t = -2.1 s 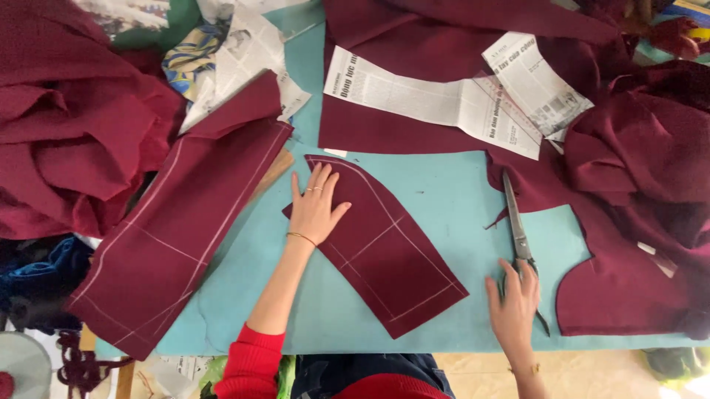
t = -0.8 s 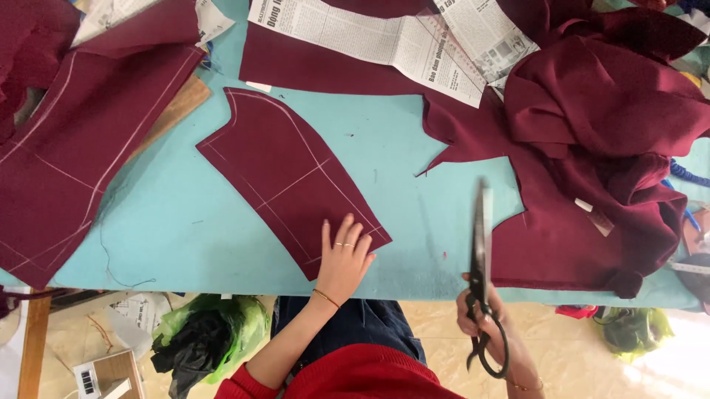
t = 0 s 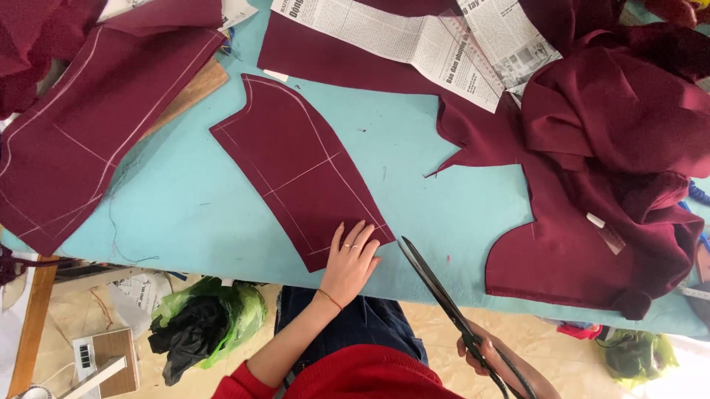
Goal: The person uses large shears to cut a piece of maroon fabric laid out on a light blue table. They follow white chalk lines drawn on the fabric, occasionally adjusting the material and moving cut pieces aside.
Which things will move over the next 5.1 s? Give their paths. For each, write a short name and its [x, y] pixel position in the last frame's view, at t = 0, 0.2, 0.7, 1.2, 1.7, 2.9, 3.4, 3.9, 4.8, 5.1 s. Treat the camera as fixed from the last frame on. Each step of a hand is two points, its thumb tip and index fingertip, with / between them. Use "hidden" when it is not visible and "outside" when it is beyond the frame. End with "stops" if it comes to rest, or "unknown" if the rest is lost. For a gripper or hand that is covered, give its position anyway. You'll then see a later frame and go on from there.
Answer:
large black-handled shears: [453, 313] [445, 309] [435, 295] [433, 294] [425, 279] [405, 253] [397, 242] [387, 234] [371, 220] [371, 215]
left hand: [379, 256]/[373, 246] [380, 262]/[370, 244] [380, 260]/[371, 244] [380, 260]/[370, 245] [380, 260]/[370, 242] [379, 260]/[370, 243] [377, 268]/[371, 244] [376, 279]/[373, 250] [354, 269]/[362, 253] [303, 157]/[302, 148]
right hand: [479, 334]/[451, 345] [463, 329]/[444, 343] [439, 316]/[427, 304] [436, 307]/[435, 322] [421, 292]/[424, 306] [433, 267]/[403, 259] [430, 256]/[389, 254] [385, 245]/[403, 262] [365, 233]/[384, 248] [371, 238]/[375, 223]

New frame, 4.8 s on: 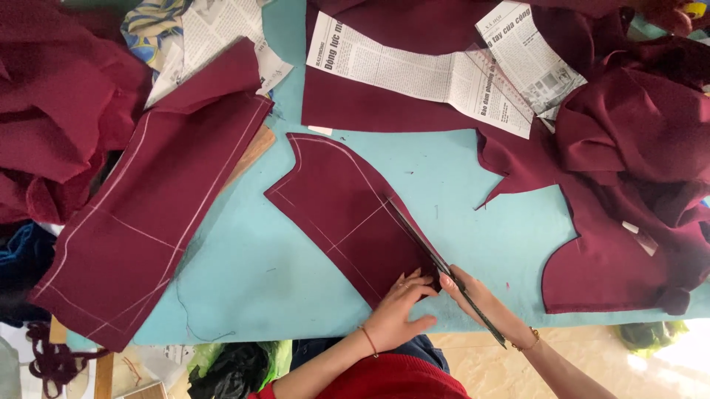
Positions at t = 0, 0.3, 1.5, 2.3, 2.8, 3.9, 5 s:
large black-handled shears: [440, 264] [432, 254] [413, 231] [411, 216] [407, 201] [419, 188] [497, 232]
thin maroon fabric scrap: hidden hidden hidden hidden hidden [411, 202] [400, 188]
left hand: [432, 315]/[435, 297] [360, 208]/[359, 200] [359, 195]/[355, 162] [361, 194]/[347, 158] [363, 193]/[343, 153] [363, 193]/[344, 157] [388, 194]/[405, 178]
right hand: [438, 278]/[458, 291] [440, 279]/[435, 261] [411, 236]/[418, 261] [404, 217]/[414, 242] [404, 203]/[414, 226] [412, 193]/[432, 208] [476, 250]/[498, 249]

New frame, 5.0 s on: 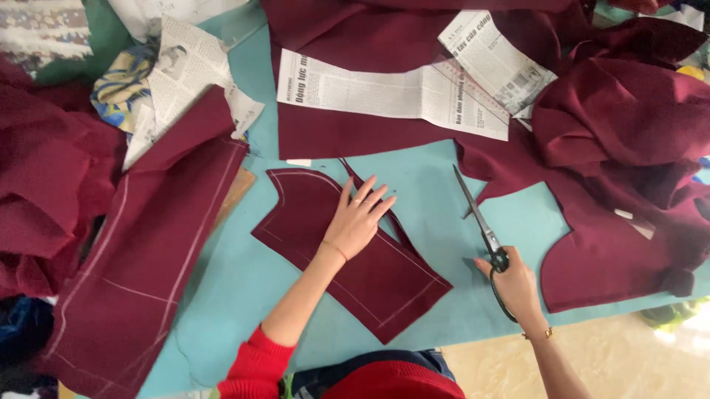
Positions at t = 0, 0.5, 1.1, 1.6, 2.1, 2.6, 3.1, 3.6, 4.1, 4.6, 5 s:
large black-handled shears: [491, 241] [506, 240] [510, 241] [507, 234] [507, 234] [507, 234] [507, 234] [507, 234] [507, 234] [501, 236] [564, 256]
small chalk-marked maroon fabric piece: [351, 257] [351, 257] [351, 257] [351, 257] [351, 257] [357, 250] [334, 244] [147, 220] [170, 206] [170, 206] hidden
thin maroon fabric scrap: [386, 213] [357, 270] [276, 382] hidden hidden hidden hidden hidden hidden hidden hidden
left hand: [377, 217]/[391, 200] [331, 265]/[336, 254] [272, 398]/[265, 397] [269, 370]/[261, 376] [348, 330]/[320, 321] [373, 293]/[361, 281] [325, 284]/[321, 278] [91, 259]/[80, 250] [179, 265]/[160, 258] [373, 270]/[367, 240] [415, 257]/[398, 231]
right hand: [472, 262]/[495, 258] [507, 277]/[522, 245] [508, 278]/[519, 243] [510, 273]/[522, 232] [394, 247]/[395, 221] [329, 207]/[338, 185] [318, 179]/[319, 183] [229, 146]/[228, 142] [389, 228]/[388, 212] [516, 286]/[528, 259] [565, 295]/[585, 273]

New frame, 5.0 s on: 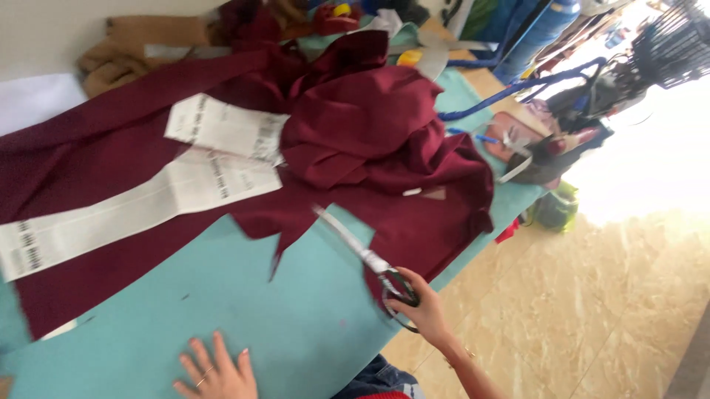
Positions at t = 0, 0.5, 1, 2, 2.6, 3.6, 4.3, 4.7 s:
large black-handled shears: [376, 264] [472, 125] [446, 98] [453, 97] stops
long clear ruler: [246, 166] [246, 166] [246, 166] [300, 183] [303, 192] [293, 173] [459, 128] [463, 129]
white tailor's chalk: [412, 192] [412, 192] [412, 192] [413, 196] [402, 202] [422, 201] [493, 154] [497, 138]
left hand: [244, 349]/[213, 335] [267, 309]/[238, 296] [271, 316]/[242, 304] [274, 311]/[246, 300] [274, 311]/[246, 301] [269, 310]/[241, 300] stops
right hand: [390, 300]/[398, 269] [479, 149]/[494, 133] [451, 117]/[460, 96] [400, 212]/[419, 192] [396, 211]/[405, 197] [418, 203]/[426, 211] [490, 149]/[490, 158] [496, 137]/[503, 131]

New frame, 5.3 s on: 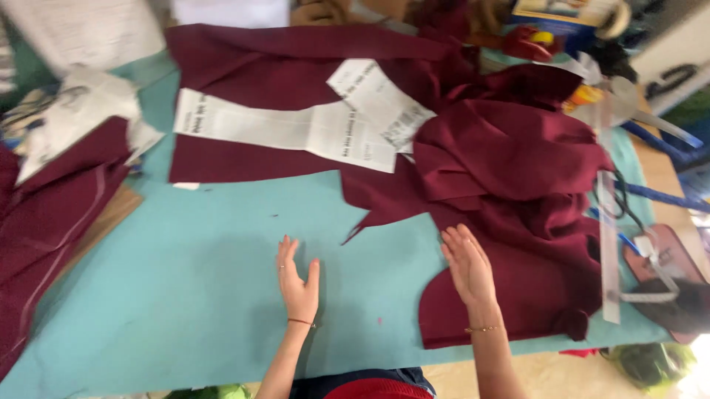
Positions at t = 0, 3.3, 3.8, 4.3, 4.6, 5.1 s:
pale paper pattern strip: hidden outside outside outside outside [105, 381]
light blue table cover: [261, 266] [261, 266] [261, 266] [244, 300] [213, 308] [236, 290]
left hand: [312, 260]/[293, 241] outside outside outside outside outside

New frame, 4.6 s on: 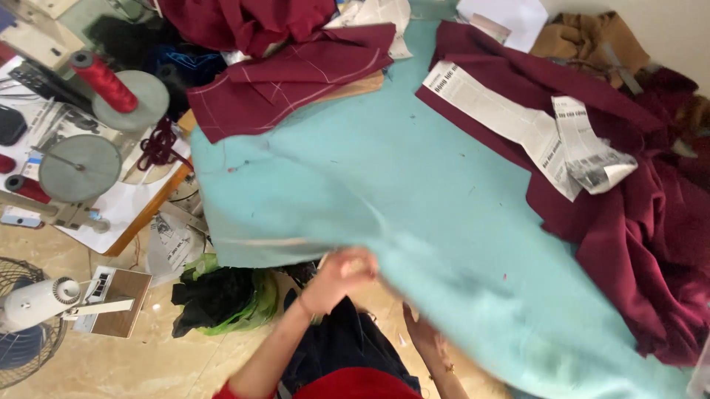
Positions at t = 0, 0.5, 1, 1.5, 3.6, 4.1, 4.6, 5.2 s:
pale paper pattern strip: [283, 243] [364, 178] [364, 202] [417, 310] hidden hidden hidden hidden
light blue table cover: [410, 188] [435, 185] [435, 203] [426, 203] [405, 202] [408, 199] [408, 216] [428, 193]
left hand: [375, 274]/[373, 274] [398, 240]/[398, 239] [387, 262]/[387, 258] [365, 262]/[391, 251] [355, 314]/[374, 288] [347, 322]/[367, 297] [309, 317]/[320, 313] [335, 250]/[338, 249]
right hand: [403, 308]/[423, 297] [409, 302]/[429, 284] [405, 282]/[422, 265] [440, 312]/[420, 294] unknown

